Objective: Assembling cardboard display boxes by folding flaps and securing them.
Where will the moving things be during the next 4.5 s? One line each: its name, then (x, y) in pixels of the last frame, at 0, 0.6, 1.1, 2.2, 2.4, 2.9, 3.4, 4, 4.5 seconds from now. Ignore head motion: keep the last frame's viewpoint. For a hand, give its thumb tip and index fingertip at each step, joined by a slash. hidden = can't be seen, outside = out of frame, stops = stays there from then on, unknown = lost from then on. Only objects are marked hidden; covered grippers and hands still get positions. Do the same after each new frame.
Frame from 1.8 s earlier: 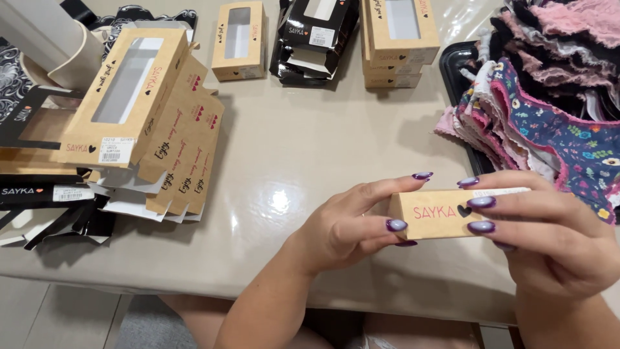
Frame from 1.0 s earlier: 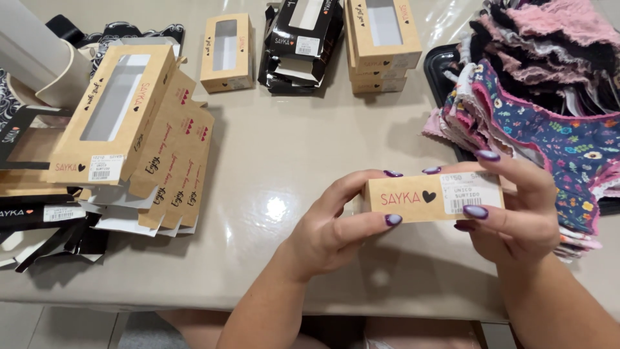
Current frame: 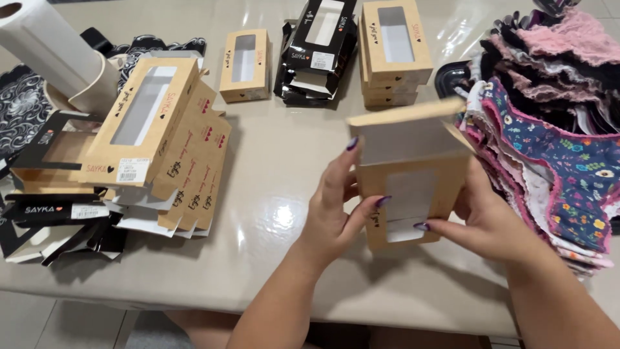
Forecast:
kraft cardboard window box: (409, 182) (446, 217) (445, 222) (425, 206) (389, 183) (401, 203) (385, 189) (413, 18) (382, 34)
left hand: (376, 199)/(356, 149) (399, 228)/(411, 199) (407, 242)/(407, 206) (375, 199)/(385, 177) (333, 155)/(321, 130) (356, 158)/(356, 162) (331, 148)/(331, 141) (348, 159)/(343, 146) (352, 167)/(349, 155)
right hand: (432, 224)/(446, 147) (499, 264)/(534, 243) (497, 227)/(487, 216) (450, 228)/(483, 149) (435, 210)/(435, 148) (433, 196)/(419, 179) (431, 217)/(415, 161) (447, 36)/(444, 7) (393, 63)/(400, 18)

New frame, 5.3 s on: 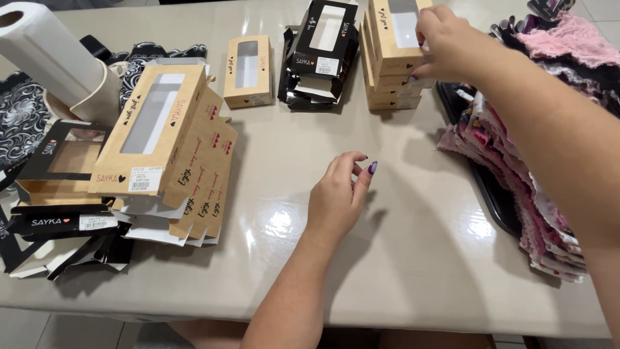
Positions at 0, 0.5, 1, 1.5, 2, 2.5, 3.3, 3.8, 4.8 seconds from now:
kraft cardboard window box: (402, 33) (402, 24) hidden hidden hidden (416, 48) stops
kraft cardboard window box: (153, 122) (153, 122) (153, 123) (159, 106) (411, 56) (428, 182) (456, 203) (462, 210) (473, 215)
left hand: (370, 169)/(364, 162) (373, 174)/(369, 161) (380, 184)/(378, 168) (371, 182)/(359, 177) (334, 155)/(294, 130) (409, 225)/(408, 157) (422, 228)/(397, 172) (403, 244)/(422, 206) (406, 243)/(410, 214)
right hand: (417, 76)/(424, 41) (406, 70)/(422, 20) (160, 195)/(130, 165) (159, 140)/(130, 135) (446, 159)/(439, 155) (515, 183)/(496, 195) (477, 249)/(511, 199) (493, 222)/(495, 191) (501, 231)/(516, 200)

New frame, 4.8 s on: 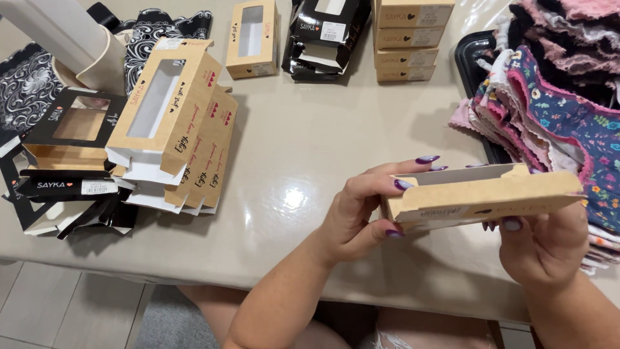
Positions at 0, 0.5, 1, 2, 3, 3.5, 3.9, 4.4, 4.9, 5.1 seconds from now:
kraft cardboard window box: (480, 198) (481, 198) (485, 206) (472, 229) (433, 173) (451, 169) (479, 156) (481, 194) (491, 211) (484, 215)
left hand: (392, 223)/(399, 192) (393, 224)/(399, 193) (406, 228)/(412, 199) (432, 250)/(427, 199) (374, 194)/(366, 157) (418, 182)/(440, 162) (409, 201)/(407, 143) (419, 209)/(437, 186) (431, 227)/(431, 211) (431, 230)/(433, 220)
right hand: (512, 217)/(532, 184) (513, 219)/(533, 187) (519, 240)/(518, 191) (479, 253)/(508, 224) (462, 206)/(480, 154) (484, 187)/(475, 164) (547, 208)/(608, 154) (528, 210)/(512, 195) (566, 219)/(553, 207) (541, 235)/(538, 223)

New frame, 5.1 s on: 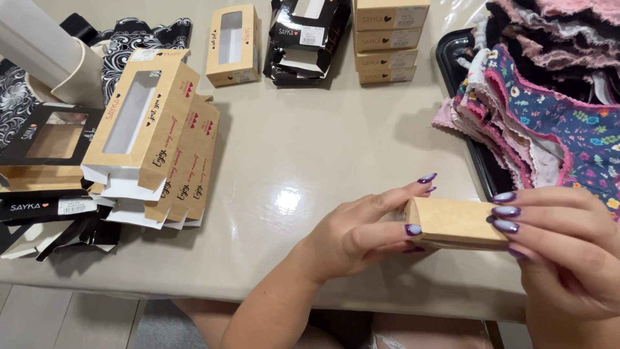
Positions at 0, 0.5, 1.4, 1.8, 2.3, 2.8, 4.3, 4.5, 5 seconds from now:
kraft cardboard window box: (460, 223) (441, 208) (447, 212) (440, 209) (440, 204) (343, 147) (277, 160) stops
kraft cardboard window box: (138, 117) (138, 117) (138, 117) (138, 117) (138, 117) (138, 117) (258, 91) (365, 80) (378, 141)
left hand: (409, 240)/(409, 232) (398, 218)/(416, 206) (414, 235)/(411, 217) (405, 232)/(412, 219) (396, 215)/(409, 196) (364, 210)/(358, 180) (381, 216)/(396, 208) (296, 180)/(352, 138) (350, 154)/(312, 112)
right hand: (517, 240)/(513, 229) (472, 231)/(481, 214) (472, 225)/(469, 212) (473, 230)/(469, 216) (470, 218)/(491, 184) (377, 194)/(362, 147) (310, 137)/(317, 136) (427, 173)/(431, 171) (452, 246)/(447, 238)

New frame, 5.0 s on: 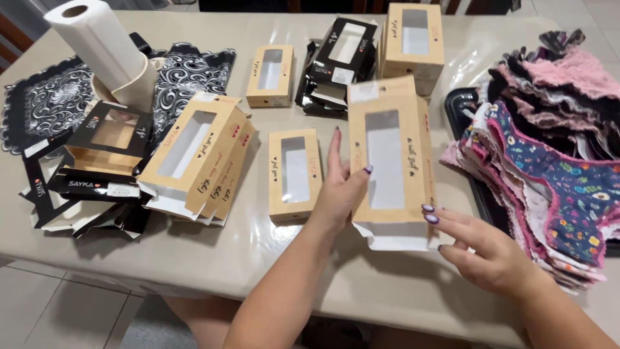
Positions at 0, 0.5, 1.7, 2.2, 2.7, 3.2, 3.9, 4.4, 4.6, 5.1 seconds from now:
kraft cardboard window box: (389, 163) (477, 185) (488, 237) (478, 229) (455, 222) (457, 220) (455, 165) (479, 213) (480, 222) (464, 224)
left hand: (367, 168)/(336, 132) (431, 245)/(446, 196) (415, 241)/(424, 234) (413, 230)/(432, 231) (411, 224)/(431, 230) (404, 224)/(429, 229) (416, 232)/(433, 238) (409, 232)/(424, 197) (417, 237)/(431, 210) (413, 233)/(423, 206)
right hand: (449, 254)/(445, 247) (419, 250)/(436, 200) (540, 263)/(545, 255) (554, 258)/(556, 241) (511, 246)/(499, 233) (476, 246)/(476, 227) (483, 187)/(473, 159) (497, 240)/(552, 209) (540, 240)/(558, 224) (521, 235)/(525, 227)

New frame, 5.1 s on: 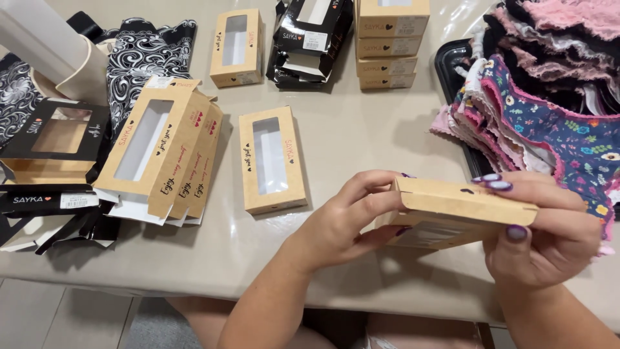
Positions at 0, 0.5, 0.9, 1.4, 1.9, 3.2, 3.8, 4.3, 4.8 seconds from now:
kraft cardboard window box: (453, 211) (440, 209) (443, 207) (438, 206) (446, 207) (277, 157) (235, 159) (181, 152) (181, 152)
kraft cardboard window box: (148, 144) (148, 144) (148, 144) (148, 144) (148, 144) (148, 144) (148, 144) (148, 144) (166, 144)
left hand: (394, 227)/(403, 198) (394, 234)/(381, 190) (395, 226)/(407, 202) (397, 223)/(418, 212) (397, 231)/(415, 219) (418, 289)/(447, 281) (396, 266)/(398, 277) unknown
right hand: (518, 227)/(523, 215) (496, 213)/(494, 203) (508, 210)/(491, 199) (500, 203)/(483, 195) (512, 212)/(478, 199) (308, 172)/(309, 133) (274, 206)/(254, 172) (184, 216)/(156, 206) (184, 197)/(179, 178)

